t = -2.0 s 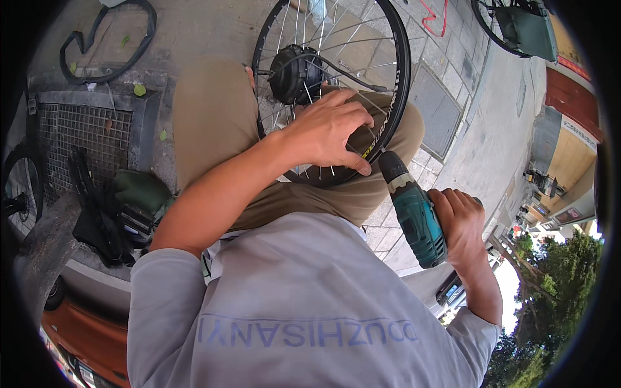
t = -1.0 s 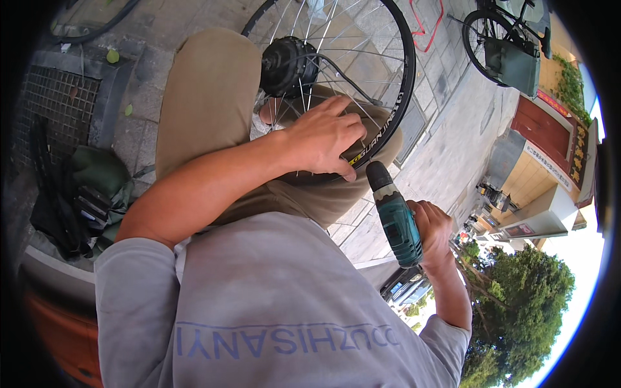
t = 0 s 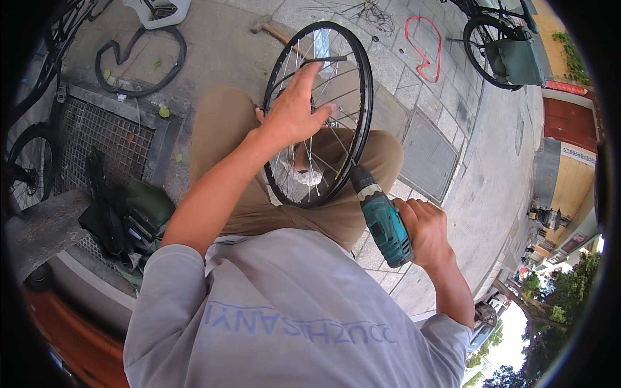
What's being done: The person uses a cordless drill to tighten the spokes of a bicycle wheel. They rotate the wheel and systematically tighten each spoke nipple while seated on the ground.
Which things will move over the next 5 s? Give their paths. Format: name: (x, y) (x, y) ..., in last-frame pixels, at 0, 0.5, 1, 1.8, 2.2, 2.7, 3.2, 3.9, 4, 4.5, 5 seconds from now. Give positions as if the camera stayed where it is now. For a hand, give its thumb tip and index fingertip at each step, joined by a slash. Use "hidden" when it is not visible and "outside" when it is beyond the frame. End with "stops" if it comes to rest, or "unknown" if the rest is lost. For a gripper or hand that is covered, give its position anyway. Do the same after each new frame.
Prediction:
teal cordless drill: (383, 221) (370, 221) (373, 233) (384, 220) (402, 215) (427, 218) (436, 211) stops
black bicycle wheel with hub motor: (316, 112) (313, 112) (305, 118) (310, 115) (314, 115) (320, 118) stops
left hand: (328, 101)/(317, 64) (335, 134)/(346, 118) (316, 144)/(335, 124) (323, 152)/(328, 141) (329, 148)/(334, 144) (348, 149)/(351, 148) (354, 149)/(358, 149) stops
right hand: (399, 226)/(398, 203) (392, 229)/(389, 207) (376, 243)/(382, 222) (387, 236)/(400, 225) (402, 233)/(415, 220) (414, 230)/(412, 224) (423, 223)/(425, 217) stops

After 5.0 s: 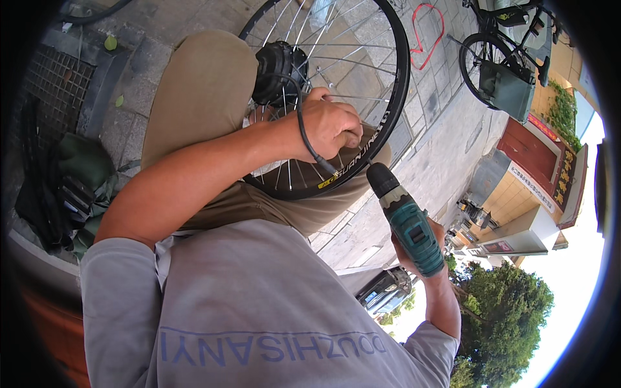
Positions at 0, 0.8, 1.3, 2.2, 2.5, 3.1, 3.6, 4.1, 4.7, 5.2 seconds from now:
teal cordless drill: (409, 225) (411, 224) (410, 222) (410, 222) (408, 217) (394, 211) (344, 232) (348, 223) (356, 220) (364, 208)
black bicycle wheel with hub motor: (318, 88) (318, 88) (318, 88) (319, 89) (315, 91) (313, 87) (315, 94) (313, 91) (317, 73) (320, 73)
left hand: (349, 144)/(352, 141) (345, 135)/(351, 136) (346, 138)/(352, 137) (348, 142)/(356, 137) (350, 128)/(356, 125) (397, 53)/(382, 70) (355, 144)/(361, 132) (323, 117)/(360, 107) (314, 117)/(363, 74) (313, 107)/(361, 63)
right hand: (396, 233)/(398, 230) (396, 231)/(398, 229) (397, 230)/(398, 229) (400, 231)/(406, 228) (407, 224)/(411, 206) (393, 224)/(399, 203) (350, 238)/(353, 219) (354, 230)/(357, 210) (364, 225)/(370, 204) (363, 222)/(375, 214)

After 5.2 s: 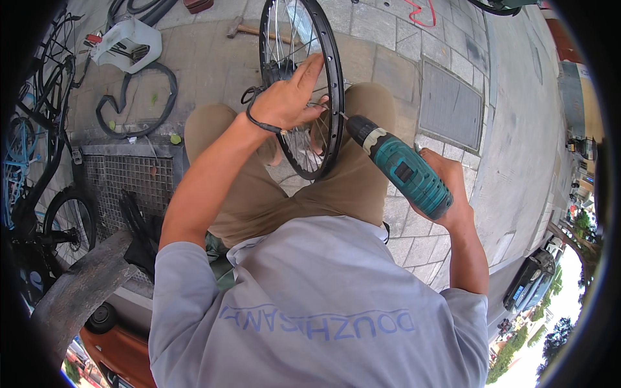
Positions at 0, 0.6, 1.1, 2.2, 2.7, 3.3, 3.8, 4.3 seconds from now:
teal cordless drill: (402, 170) (389, 162) (427, 161) (458, 161) (456, 158) (455, 154) (409, 193) (406, 190)
black bicycle wheel with hub motor: (300, 83) (300, 81) (315, 84) (315, 80) (314, 79) (312, 81) (305, 89) (305, 88)
left hand: (318, 110)/(318, 55) (312, 111)/(315, 54) (344, 114)/(354, 60) (360, 94)/(368, 59) (358, 94)/(367, 59) (357, 111)/(367, 65) (339, 118)/(345, 102) (323, 120)/(330, 116)
right hand: (410, 186)/(417, 172) (401, 180)/(402, 161) (419, 182)/(419, 167) (441, 184)/(440, 179) (442, 179)/(438, 173) (443, 175)/(438, 165) (420, 202)/(417, 176) (421, 196)/(417, 165)

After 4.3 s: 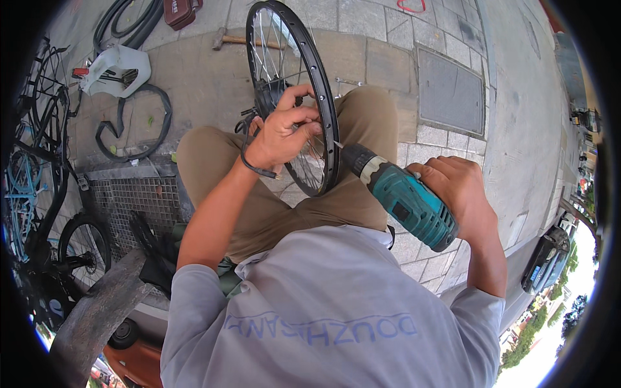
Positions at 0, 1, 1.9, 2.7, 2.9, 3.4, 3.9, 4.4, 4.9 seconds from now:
teal cordless drill: (404, 198) (426, 152) (453, 130) (453, 130) (451, 129) (452, 128) (453, 126) (444, 128) (419, 175)
left hand: (314, 130)/(321, 125) (333, 130)/(335, 123) (348, 122)/(352, 116) (348, 119)/(351, 114) (347, 117)/(351, 113) (347, 118)/(355, 110) (348, 118)/(358, 107) (346, 115)/(349, 94) (330, 112)/(338, 104)
right hand: (421, 202)/(414, 171) (411, 178)/(409, 169) (440, 164)/(437, 161) (444, 163)/(439, 160) (442, 162)/(438, 160) (441, 165)/(437, 160) (442, 164)/(439, 162) (432, 157)/(429, 150) (428, 193)/(427, 182)

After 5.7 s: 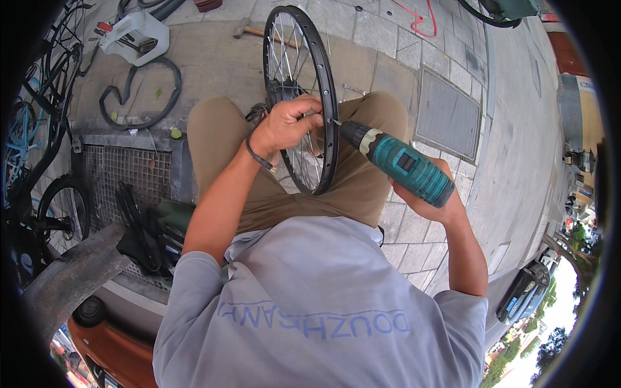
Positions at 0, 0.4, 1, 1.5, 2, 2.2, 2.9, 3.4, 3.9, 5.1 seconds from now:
teal cordless drill: (401, 165) (401, 166) (437, 176) (453, 173) (455, 172) (451, 170) (421, 173) (396, 215) (382, 205) (420, 202)
black bicycle wheel with hub motor: (300, 99) (302, 97) (316, 96) (317, 92) (317, 92) (316, 92) (308, 93) (304, 95) (306, 98) (315, 95)
left hand: (319, 121)/(326, 118) (323, 122)/(330, 117) (358, 122)/(361, 118) (361, 120)/(361, 118) (363, 120)/(363, 118) (362, 120)/(362, 118) (337, 52)/(347, 64) (338, 103)/(342, 93) (325, 126)/(328, 91) (354, 127)/(357, 120)
right hand: (396, 187)/(398, 173) (397, 186)/(402, 171) (424, 193)/(423, 181) (434, 197)/(433, 192) (432, 191)/(435, 192) (429, 190)/(431, 189) (402, 195)/(402, 187) (387, 228)/(393, 221) (369, 219)/(375, 207) (396, 216)/(395, 220)

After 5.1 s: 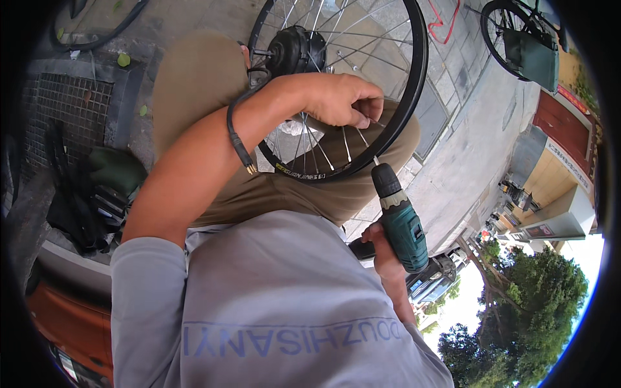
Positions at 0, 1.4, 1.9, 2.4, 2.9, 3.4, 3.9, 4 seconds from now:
teal cordless drill: (400, 223) (405, 221) (398, 215) (404, 208) (403, 196) (436, 203) (445, 206) (446, 206)
left hand: (365, 127)/(369, 120) (366, 125)/(369, 116) (370, 117)/(381, 104) (354, 116)/(371, 99) (347, 113)/(365, 98) (360, 126)/(367, 118) (371, 133)/(377, 124) (372, 132)/(377, 123)
right hand: (372, 228)/(371, 231) (378, 228)/(376, 230) (376, 225)/(381, 217) (388, 221)/(398, 211) (405, 213)/(412, 199) (455, 210)/(455, 189) (450, 212)/(454, 194) (450, 212)/(454, 195)

